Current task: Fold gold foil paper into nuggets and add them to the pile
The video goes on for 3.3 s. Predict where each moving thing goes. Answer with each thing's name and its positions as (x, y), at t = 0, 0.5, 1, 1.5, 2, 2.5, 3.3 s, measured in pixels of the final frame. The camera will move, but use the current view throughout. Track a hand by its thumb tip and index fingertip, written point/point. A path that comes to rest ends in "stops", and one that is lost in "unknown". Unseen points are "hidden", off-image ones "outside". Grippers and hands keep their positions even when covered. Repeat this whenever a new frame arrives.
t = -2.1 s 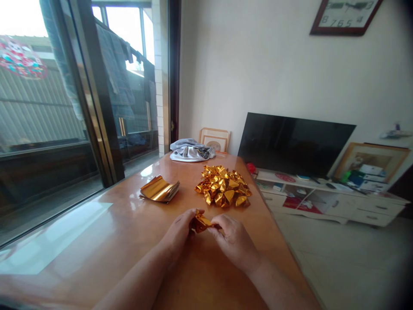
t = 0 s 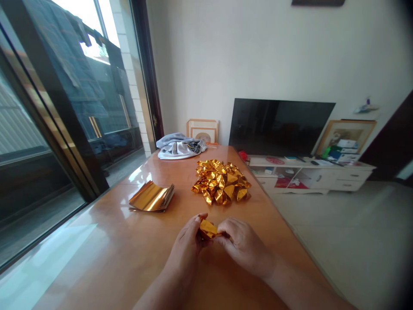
folded gold foil nugget: (208, 228) (207, 226) (209, 217) stops
left hand: (201, 218)/(207, 215) (199, 216)/(207, 218) (211, 228)/(206, 208) (214, 228)/(207, 210) (214, 227)/(208, 210) (215, 226)/(209, 213) (212, 222)/(207, 215)
right hand: (220, 237)/(220, 240) (218, 236)/(220, 239) (218, 226)/(222, 229) (218, 226)/(224, 229) (219, 224)/(225, 227) (219, 224)/(224, 227) (222, 223)/(221, 223)

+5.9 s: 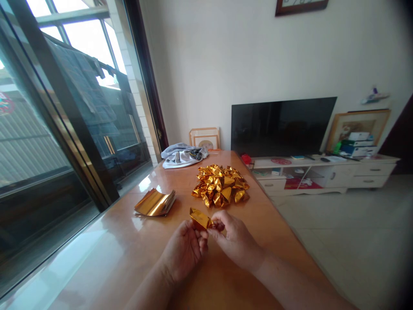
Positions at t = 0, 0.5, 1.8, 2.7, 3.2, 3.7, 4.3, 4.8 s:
folded gold foil nugget: (201, 219) (201, 219) (202, 220) (202, 220) (206, 223) (232, 201) (253, 193) (253, 195)
left hand: (198, 223)/(202, 228) (196, 222)/(203, 227) (194, 215)/(200, 217) unknown
right hand: (213, 231)/(212, 225) (215, 218)/(217, 233) (216, 221)/(220, 234) (217, 218)/(220, 232) (219, 217)/(222, 226) (241, 199)/(243, 208) (263, 196)/(262, 200) (263, 196)/(263, 200)

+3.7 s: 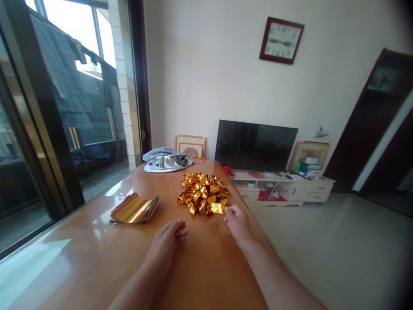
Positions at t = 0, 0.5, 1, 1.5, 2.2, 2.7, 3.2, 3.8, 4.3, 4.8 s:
folded gold foil nugget: (217, 208) (236, 202) (235, 204) (234, 201) (234, 203) stops
left hand: (183, 221)/(184, 224) (181, 219)/(184, 225) (182, 219)/(186, 226) (184, 219)/(187, 226) (185, 220)/(187, 226) (185, 220)/(187, 227) (185, 220)/(187, 227) (184, 221)/(186, 228) (181, 223)/(184, 228) (172, 222)/(172, 226)
right hand: (227, 208)/(227, 215) (244, 205)/(243, 209) (243, 206)/(243, 210) (240, 203)/(243, 203) (239, 204)/(241, 205) (236, 204)/(239, 204) (237, 203)/(238, 203) (213, 217)/(218, 228) (204, 232)/(212, 239) (204, 234)/(212, 241)

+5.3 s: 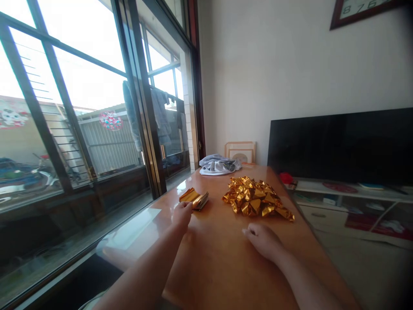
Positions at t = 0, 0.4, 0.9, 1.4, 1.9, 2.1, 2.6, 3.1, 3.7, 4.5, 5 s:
gold foil sheet with white back: (192, 198) (192, 198) (191, 196) (190, 196) (190, 195) (194, 194) (221, 214) (228, 232) (234, 241) (236, 231) (234, 231)
left hand: (193, 204)/(194, 208) (195, 209)/(194, 207) (196, 206)/(195, 209) (195, 206)/(192, 207) (190, 200)/(188, 201) (191, 197)/(190, 197) (211, 204)/(208, 208) (218, 213)/(214, 216) (227, 228)/(225, 222) (233, 243)/(233, 248) unknown
right hand: (245, 231)/(254, 240) (245, 231)/(254, 240) (245, 231)/(254, 240) (245, 231)/(254, 241) (245, 231)/(254, 240) (245, 232)/(253, 240) (241, 222)/(240, 217) (239, 232)/(237, 221) (244, 236)/(239, 222) (247, 233)/(242, 224) (251, 236)/(248, 237)

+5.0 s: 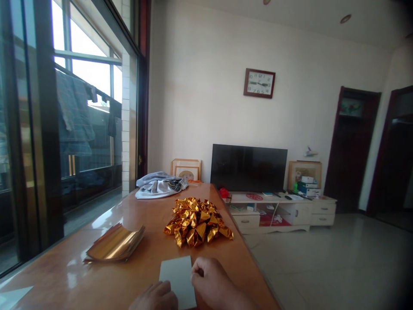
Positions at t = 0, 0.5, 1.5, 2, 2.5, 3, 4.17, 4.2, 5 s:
right hand: (197, 279)/(193, 282) outside (195, 298)/(201, 307) (195, 297)/(200, 302) (195, 298)/(200, 303) (194, 297)/(199, 303) (204, 290)/(203, 291) (203, 290)/(202, 292) outside

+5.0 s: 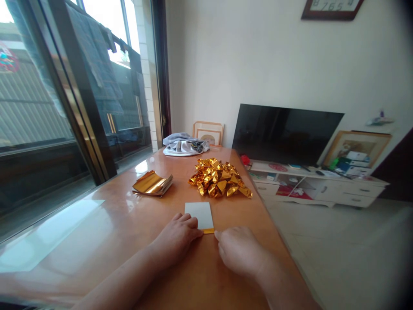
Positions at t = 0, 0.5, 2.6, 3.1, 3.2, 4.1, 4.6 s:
gold foil sheet with white back: (199, 217) (200, 217) (197, 217) (200, 214) (199, 215) (210, 214) (209, 207)
right hand: (222, 245)/(220, 245) (216, 241)/(212, 243) (216, 238)/(210, 240) unknown

